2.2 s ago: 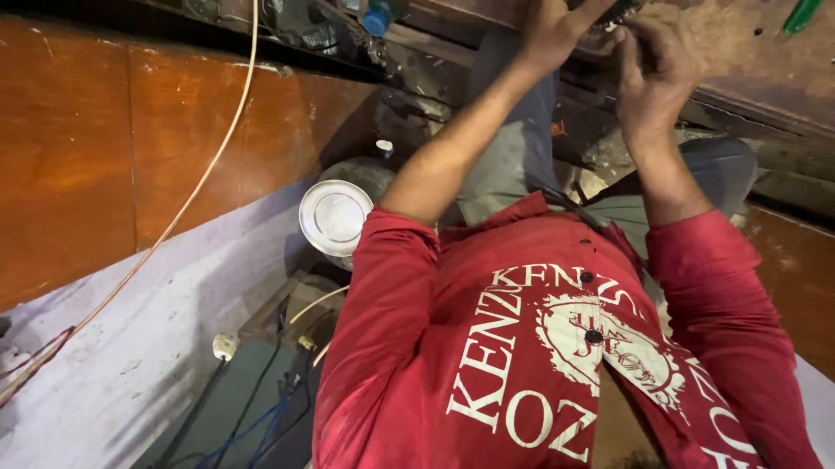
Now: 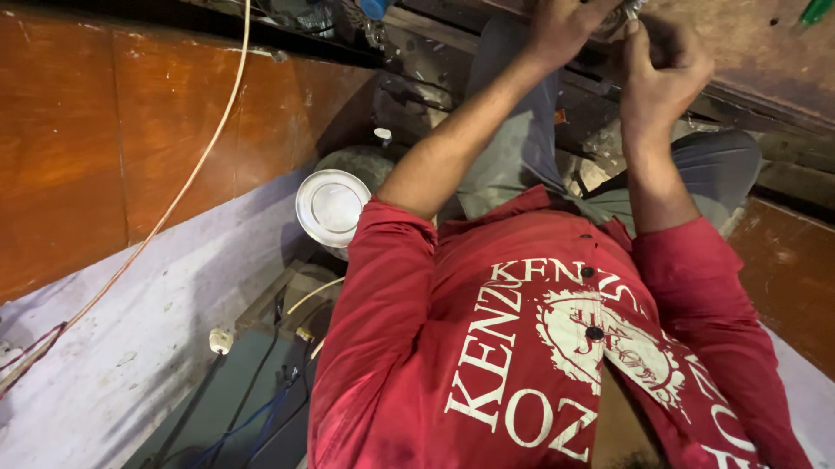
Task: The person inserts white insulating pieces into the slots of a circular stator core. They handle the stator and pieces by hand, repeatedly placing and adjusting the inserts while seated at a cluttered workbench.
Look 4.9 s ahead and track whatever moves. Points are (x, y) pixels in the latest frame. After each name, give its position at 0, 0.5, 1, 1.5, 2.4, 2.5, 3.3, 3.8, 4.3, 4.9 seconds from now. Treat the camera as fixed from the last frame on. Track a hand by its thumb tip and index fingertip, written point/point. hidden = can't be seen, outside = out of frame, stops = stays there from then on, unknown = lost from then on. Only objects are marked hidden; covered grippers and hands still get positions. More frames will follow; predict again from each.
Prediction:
slotted circular stator core: (613, 16) (608, 17) outside outside outside outside outside outside outside outside
white insulating piece: (631, 14) (624, 20) outside hidden hidden hidden hidden hidden hidden hidden
white insulating piece: hidden hidden hidden hidden outside outside (637, 15) (641, 12) (645, 8) (648, 4)
left hand: outside/(603, 10) outside/(602, 7) outside outside outside outside outside outside outside outside
right hand: (640, 18)/(644, 17) (636, 32)/(641, 15) (628, 38)/outside outside outside outside (647, 26)/(656, 10) (640, 26)/(653, 11) (639, 37)/(652, 15) (642, 45)/(643, 15)

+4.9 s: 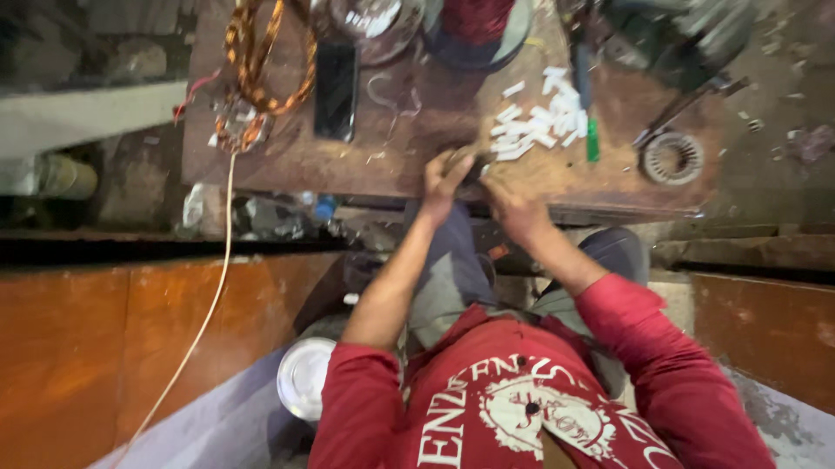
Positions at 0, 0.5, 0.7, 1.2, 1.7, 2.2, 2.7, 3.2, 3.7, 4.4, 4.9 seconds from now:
slotted circular stator core: (467, 169) (468, 161) (470, 162) (486, 190) (489, 193) (487, 192) (476, 169) (468, 159) (472, 159) (470, 164) (466, 163)
left hand: (468, 162)/(473, 154) (471, 159)/(478, 153) (476, 160)/(481, 156) (469, 174)/(465, 162) (477, 181)/(469, 168) (474, 178)/(467, 166) (490, 175)/(475, 146) (455, 150)/(456, 137) (467, 161)/(461, 137) (471, 162)/(464, 137) (464, 152)/(468, 135)
right hand: (493, 193)/(483, 178) (486, 184)/(481, 176) (489, 176)/(498, 159) (494, 185)/(498, 164) (490, 187)/(500, 167) (488, 189)/(499, 166) (493, 173)/(492, 152) (482, 165)/(487, 165) (488, 160)/(497, 164) (541, 144)/(546, 132) (549, 155)/(546, 138)

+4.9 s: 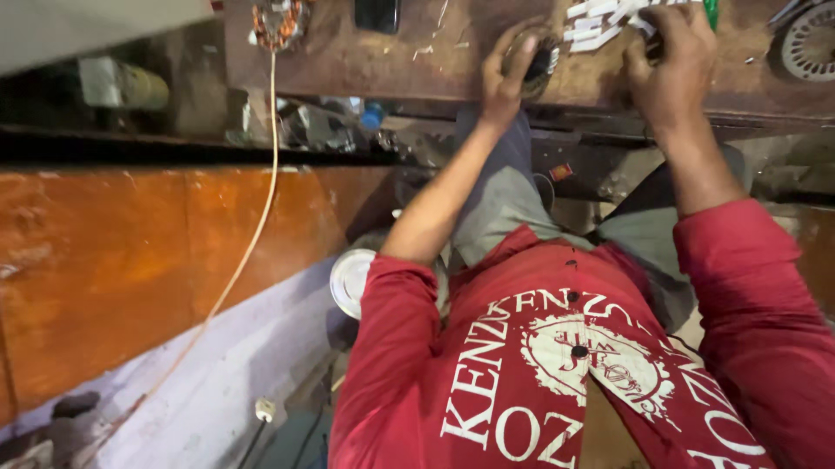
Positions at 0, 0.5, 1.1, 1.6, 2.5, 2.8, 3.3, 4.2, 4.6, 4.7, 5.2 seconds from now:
slotted circular stator core: (532, 60) (542, 54) (544, 61) (541, 64) (544, 59) (545, 62) (541, 54) (562, 99) stops
left hand: (532, 45)/(540, 22) (535, 48)/(544, 36) (539, 52)/(547, 53) (535, 57)/(545, 50) (536, 52)/(543, 51) (536, 56)/(544, 52) (533, 42)/(544, 40) (550, 87)/(540, 63) (549, 88)/(544, 65) (549, 88)/(544, 69) (554, 74)/(540, 57)
right hand: (643, 49)/(644, 25) (564, 83)/(558, 73) (558, 89)/(559, 76) (558, 87)/(556, 69) (566, 88)/(560, 74) (563, 86)/(558, 76) (560, 96)/(555, 68) (570, 93)/(583, 65) (559, 95)/(582, 66) (560, 92)/(581, 65) (564, 86)/(582, 60)

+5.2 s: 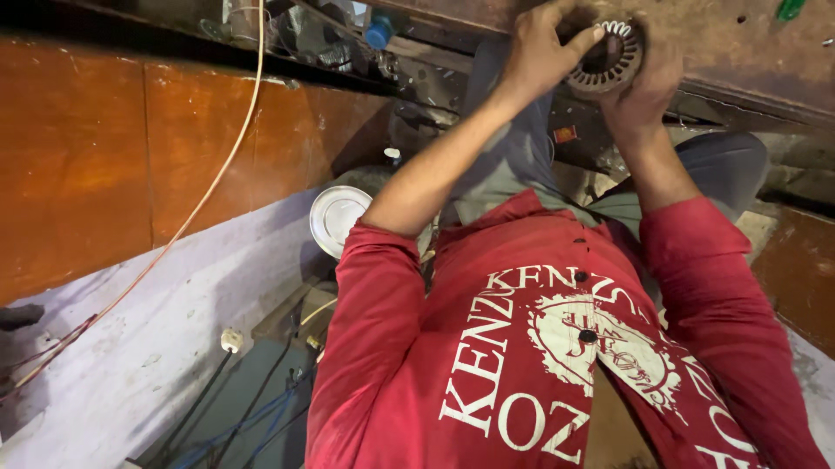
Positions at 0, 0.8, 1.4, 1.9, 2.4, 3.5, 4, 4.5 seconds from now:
slotted circular stator core: (604, 56) (585, 19) (603, 28) (606, 23) (606, 23) hidden (615, 26) (615, 24)
left hand: (600, 27)/(588, 3) outside (589, 3)/outside outside outside unknown
right hand: (609, 44)/(638, 15) (622, 27)/(630, 13) (641, 19)/(649, 17) (699, 13)/outside outside (624, 47)/(627, 45) (636, 62)/(632, 39) (642, 46)/(645, 34)

